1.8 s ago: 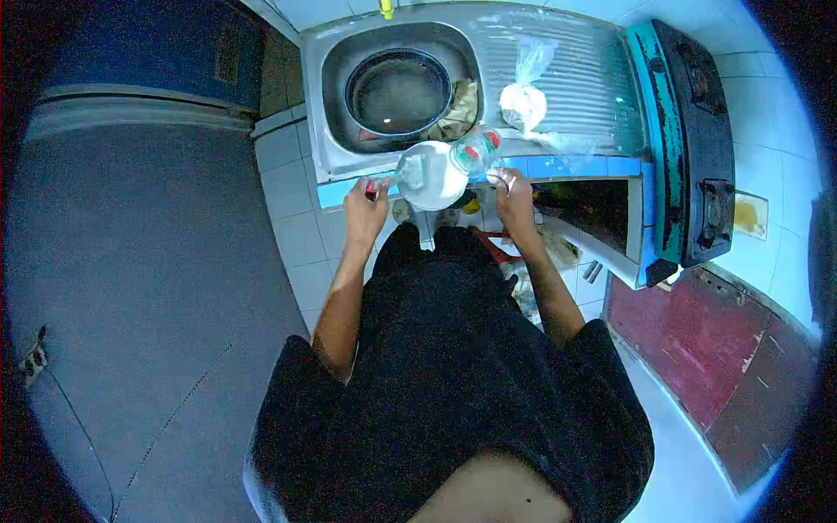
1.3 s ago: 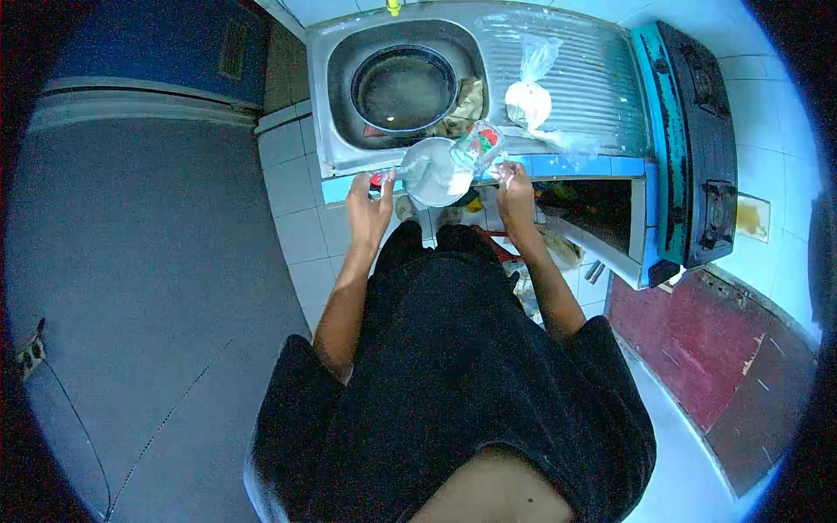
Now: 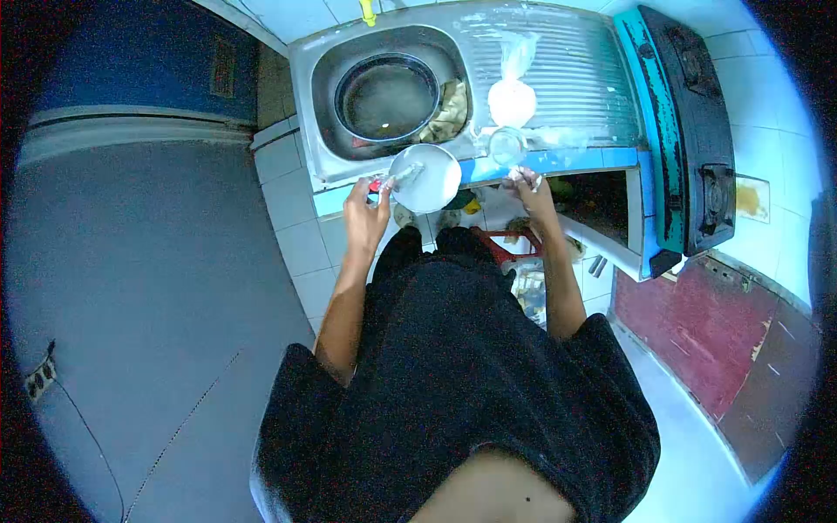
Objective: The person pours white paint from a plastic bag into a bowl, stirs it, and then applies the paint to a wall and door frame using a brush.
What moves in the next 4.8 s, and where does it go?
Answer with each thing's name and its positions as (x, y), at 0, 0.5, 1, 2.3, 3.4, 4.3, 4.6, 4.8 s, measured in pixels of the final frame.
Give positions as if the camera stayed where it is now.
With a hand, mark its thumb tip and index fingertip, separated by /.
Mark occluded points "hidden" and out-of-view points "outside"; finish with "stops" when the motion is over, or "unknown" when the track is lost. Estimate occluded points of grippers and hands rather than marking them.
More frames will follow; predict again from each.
paintbrush with red-tipped handle: (398, 178) (402, 182) (410, 171) (410, 166) (423, 172) (433, 200) (416, 199) (407, 187)
glass mug with red fruit print: (506, 148) (505, 165) stops
left hand: (387, 184)/(379, 183) (395, 186)/(387, 184) (404, 182)/(398, 172) (411, 165)/(400, 166) (425, 173)/(416, 166) (419, 206)/(427, 193) (405, 203)/(411, 188) (399, 191)/(402, 176)
right hand: (516, 176)/(513, 171) (509, 190)/(505, 188) (510, 193)/(510, 186) (450, 202)/(452, 196) stops

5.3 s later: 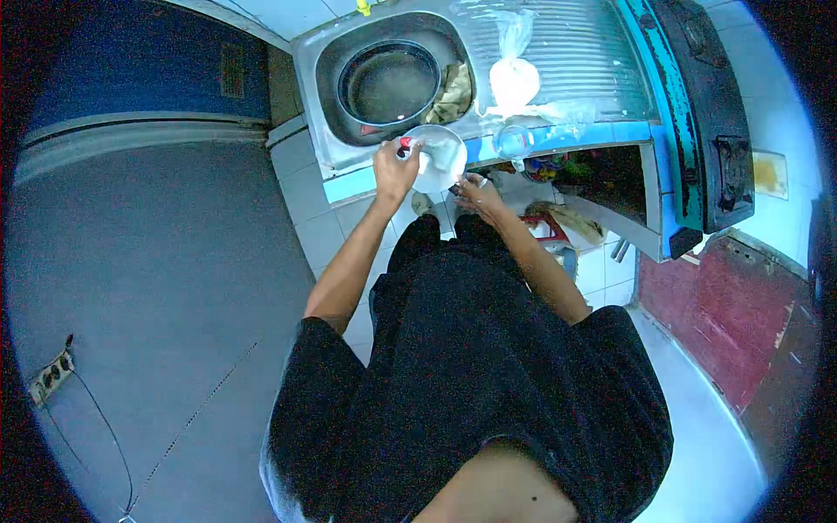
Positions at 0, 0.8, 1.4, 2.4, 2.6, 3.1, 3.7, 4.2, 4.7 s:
paintbrush with red-tipped handle: (415, 148) (431, 157) (418, 161) (423, 156) (415, 147) (415, 157) (432, 175) (419, 161) (419, 167)
left hand: (423, 146)/(409, 148) (428, 173)/(429, 162) (415, 174)/(417, 164) (422, 155)/(414, 151) (421, 141)/(406, 144) (414, 166)/(410, 160) (425, 181)/(426, 169) (412, 172)/(415, 160) (421, 172)/(409, 173)

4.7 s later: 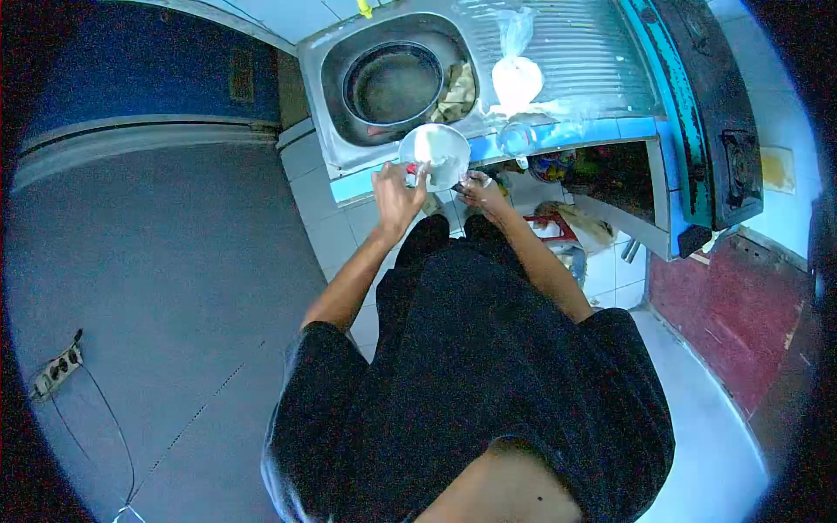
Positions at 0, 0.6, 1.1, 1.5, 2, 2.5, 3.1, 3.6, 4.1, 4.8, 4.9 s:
paintbrush with red-tipped handle: (421, 165) (415, 164) (408, 144) (434, 168) (424, 153) (436, 174) (419, 157) (418, 159) (399, 161) stops
glass mug with red fruit print: (518, 140) (518, 140) (518, 140) (518, 140) (518, 140) (518, 140) (518, 140) (518, 140) (514, 139) (474, 128) (472, 130)
left hand: (423, 170)/(412, 171) (412, 157)/(405, 169) (400, 150)/(392, 145) (427, 182)/(428, 168) (421, 156)/(415, 151) (432, 179)/(433, 167) (411, 165)/(407, 157) (411, 168)/(403, 164) (389, 166)/(381, 167) stops
right hand: (464, 178)/(465, 176) (464, 177)/(464, 174) (464, 176)/(465, 174) (463, 178)/(465, 175) (465, 175)/(465, 176) (464, 177)/(465, 174) (463, 177)/(464, 174) (518, 185)/(523, 177) (522, 163)/(517, 158) (499, 160)/(496, 152) (500, 160)/(496, 151)

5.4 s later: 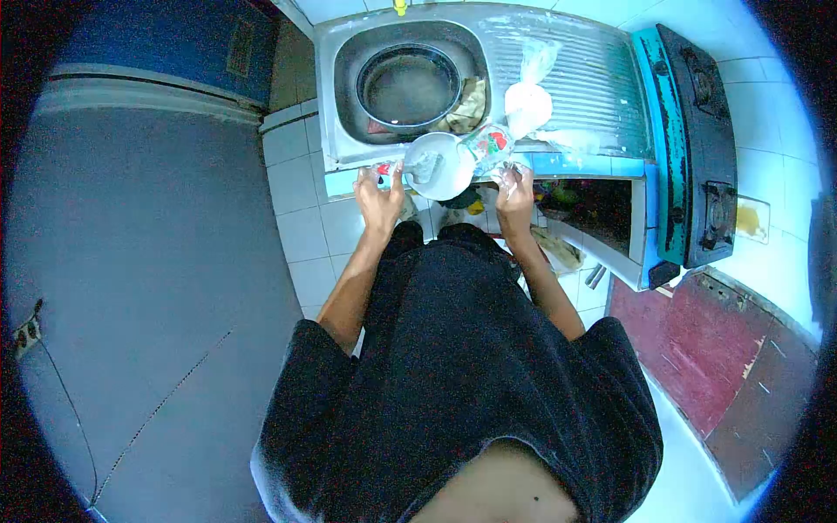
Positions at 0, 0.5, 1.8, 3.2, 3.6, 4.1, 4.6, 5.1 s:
small pan of white paint: (439, 166) (439, 166) (439, 166) (488, 194) (522, 230) (543, 295) (575, 377) (586, 421)
paintbrush with red-tipped handle: (407, 167) (409, 167) (432, 155) (489, 201) (541, 234) (561, 327) (589, 401) (604, 444)
glass mug with red fruit print: (487, 148) (508, 126) (514, 57) (520, 58) (520, 58) (520, 58) (520, 58) hidden
left hand: (399, 167)/(388, 168) (402, 165)/(390, 167) (424, 168)/(424, 155) (481, 204)/(486, 191) (523, 237)/(537, 237) (558, 331)/(565, 318) (583, 398)/(591, 401) (600, 444)/(605, 443)
right hand: (505, 177)/(503, 168) (512, 156)/(510, 150) (502, 92)/(511, 88) (501, 221)/(497, 213) (523, 261)/(522, 249) (532, 322)/(532, 309) (558, 392)/(557, 379) (569, 431)/(566, 419)

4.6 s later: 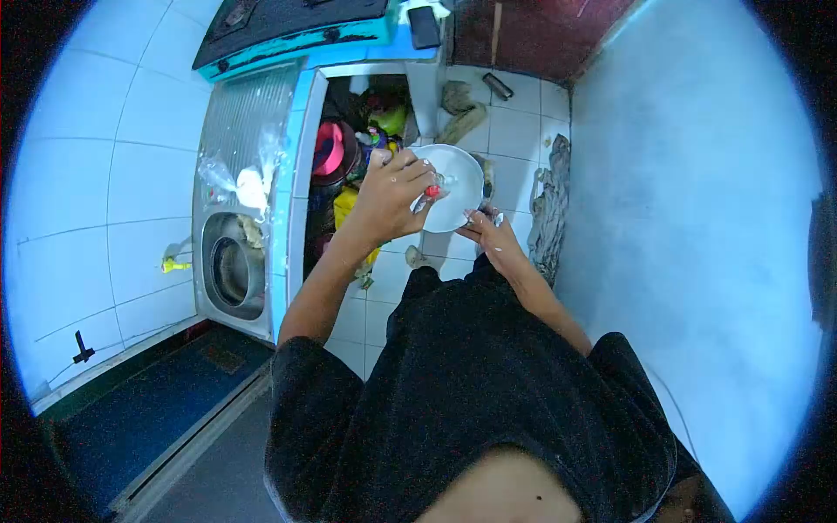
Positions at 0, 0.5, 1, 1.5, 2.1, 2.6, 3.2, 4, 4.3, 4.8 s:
small pan of white paint: (442, 188) (579, 160) (640, 121) (674, 77) (675, 33) (679, 20) (690, 17) (692, 20) (697, 19) (703, 17)
paintbrush with red-tipped handle: (438, 186) (583, 141) (651, 121) (671, 68) (674, 25) (685, 11) (698, 21) (690, 12) (706, 8) (711, 5)
left hand: (430, 197)/(433, 184) (582, 149)/(579, 138) (638, 124)/(646, 118) (670, 70)/(667, 61) (666, 25)/(673, 22) (684, 10)/(686, 7) (692, 17)/(696, 18) (687, 10)/(686, 6) (701, 5)/(703, 2) (705, 3)/(711, 3)
right hand: (473, 211)/(470, 204) (582, 188)/(570, 187) (634, 155)/(621, 152) (667, 108)/(656, 111) (673, 65)/(662, 69) (675, 54)/(664, 57) (687, 49)/(678, 52) (690, 50)/(679, 54) (693, 49)/(682, 53) (699, 49)/(688, 51)

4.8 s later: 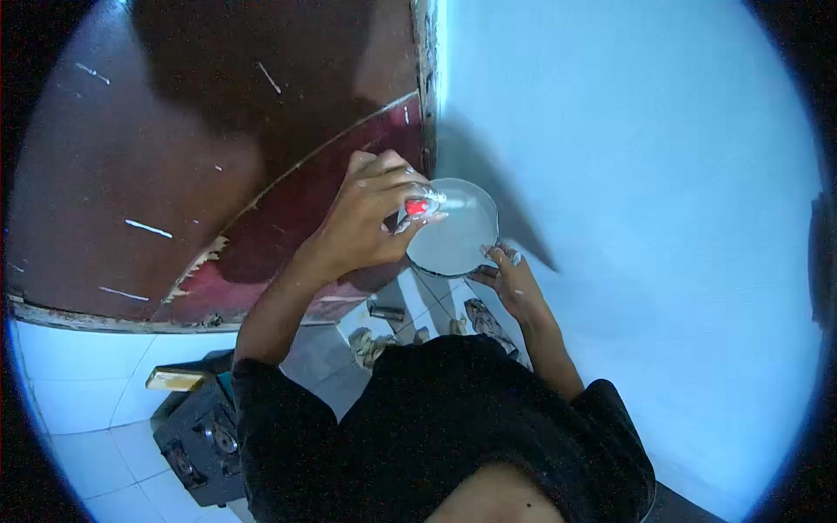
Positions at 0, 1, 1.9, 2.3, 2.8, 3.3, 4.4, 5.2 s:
small pan of white paint: (450, 228) (472, 202) (477, 225) (490, 252) (482, 266) (479, 260) (479, 259) (487, 264)
paintbrush with red-tipped handle: (437, 203) (455, 135) (470, 91) (475, 80) (434, 61) hidden outside (471, 135)
left hand: (426, 224)/(432, 200) (430, 132)/(436, 115) unknown
right hand: (488, 244)/(481, 246) (521, 224)/(510, 219) (513, 251)/(507, 251) (516, 284)/(517, 277) (510, 292)/(507, 289) (508, 286)/(505, 283) (509, 283)/(507, 279) (516, 288)/(515, 283)

